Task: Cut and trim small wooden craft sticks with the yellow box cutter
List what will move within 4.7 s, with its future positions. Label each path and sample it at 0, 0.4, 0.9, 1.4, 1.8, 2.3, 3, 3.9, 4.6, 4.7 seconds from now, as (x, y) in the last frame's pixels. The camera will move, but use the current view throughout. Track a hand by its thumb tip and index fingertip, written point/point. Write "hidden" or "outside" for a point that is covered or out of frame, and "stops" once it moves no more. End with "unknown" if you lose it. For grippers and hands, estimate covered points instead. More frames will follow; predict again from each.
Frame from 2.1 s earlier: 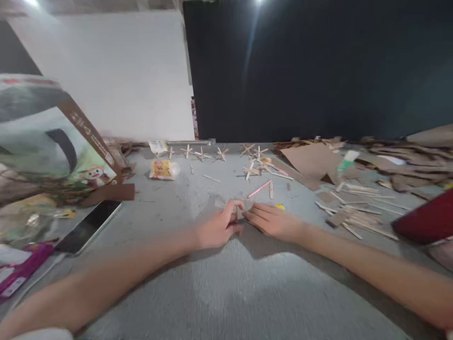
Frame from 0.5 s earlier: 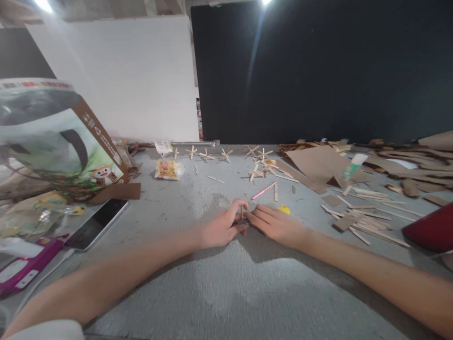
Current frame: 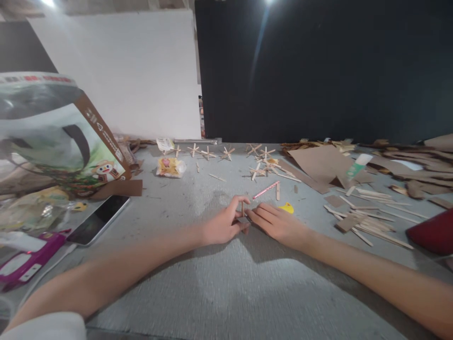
yellow box cutter: (287, 209) (286, 207) (253, 206) (253, 209) (252, 215) stops
left hand: (250, 225)/(250, 208) (256, 224)/(249, 208) (252, 222)/(250, 204) (251, 218)/(249, 197) (253, 221)/(249, 198) (254, 222)/(251, 202) (252, 222)/(251, 202) (253, 225)/(247, 213) (253, 220)/(248, 203) (253, 219)/(247, 203)
right hand: (255, 222)/(244, 214) (256, 221)/(244, 214) (260, 213)/(249, 207) (256, 214)/(252, 213) (257, 219)/(253, 220) (257, 218)/(254, 219) (257, 218)/(253, 220) stops

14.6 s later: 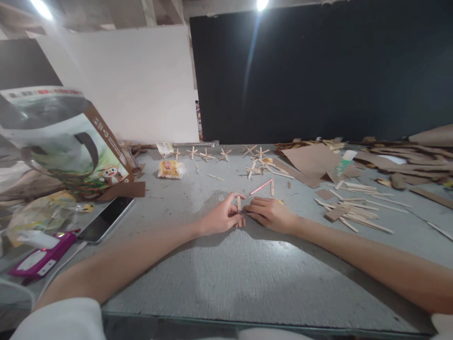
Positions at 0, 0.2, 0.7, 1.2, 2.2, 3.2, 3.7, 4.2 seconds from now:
yellow box cutter: (280, 202) (281, 202) (281, 202) (280, 202) (247, 210) (280, 201) (247, 213) (246, 214)
left hand: (249, 218)/(247, 202) (248, 218)/(247, 202) (248, 219)/(247, 203) (247, 219)/(246, 203) (249, 217)/(245, 202) (249, 215)/(249, 200) (244, 219)/(252, 202) (237, 221)/(240, 209)

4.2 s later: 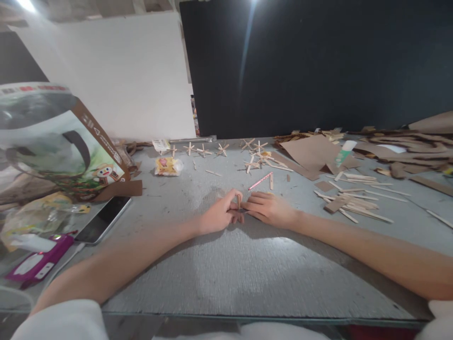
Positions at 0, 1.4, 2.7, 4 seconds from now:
yellow box cutter: (245, 210) (276, 192) (282, 192) (245, 207)
left hand: (235, 217)/(238, 205) (235, 215)/(244, 204) (246, 210)/(239, 200) (248, 207)/(241, 196)
right hand: (246, 212)/(239, 208) (247, 210)/(237, 204) (249, 206)/(238, 198) (249, 210)/(246, 211)

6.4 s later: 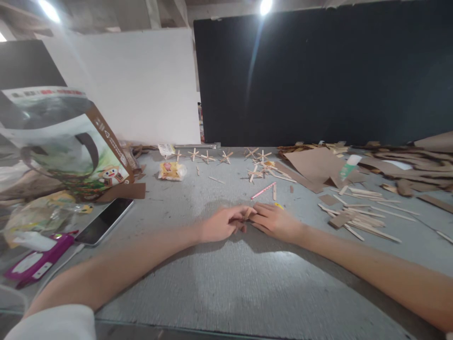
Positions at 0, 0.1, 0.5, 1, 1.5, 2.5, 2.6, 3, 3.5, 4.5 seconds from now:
yellow box cutter: (278, 206) (278, 206) (278, 207) (249, 212) (249, 216) (245, 213) (245, 213) (279, 209) (279, 207) (245, 213)
short flat wooden craft stick: (246, 213) (246, 210) (248, 208) (244, 206) (243, 207) (239, 208) (239, 208) (240, 209) (241, 210) (239, 207)
left hand: (243, 227)/(250, 223) (245, 221)/(252, 215) (243, 225)/(253, 203) (246, 224)/(250, 201) (247, 222)/(250, 202) (243, 223)/(242, 210) (244, 222)/(240, 209) (242, 225)/(243, 212) (241, 224)/(244, 212) (239, 220)/(245, 205)
right hand: (250, 222)/(248, 222) (251, 220)/(245, 218) (251, 221)/(242, 219) (254, 219)/(239, 211) (255, 218)/(244, 217) (252, 219)/(241, 216) stops

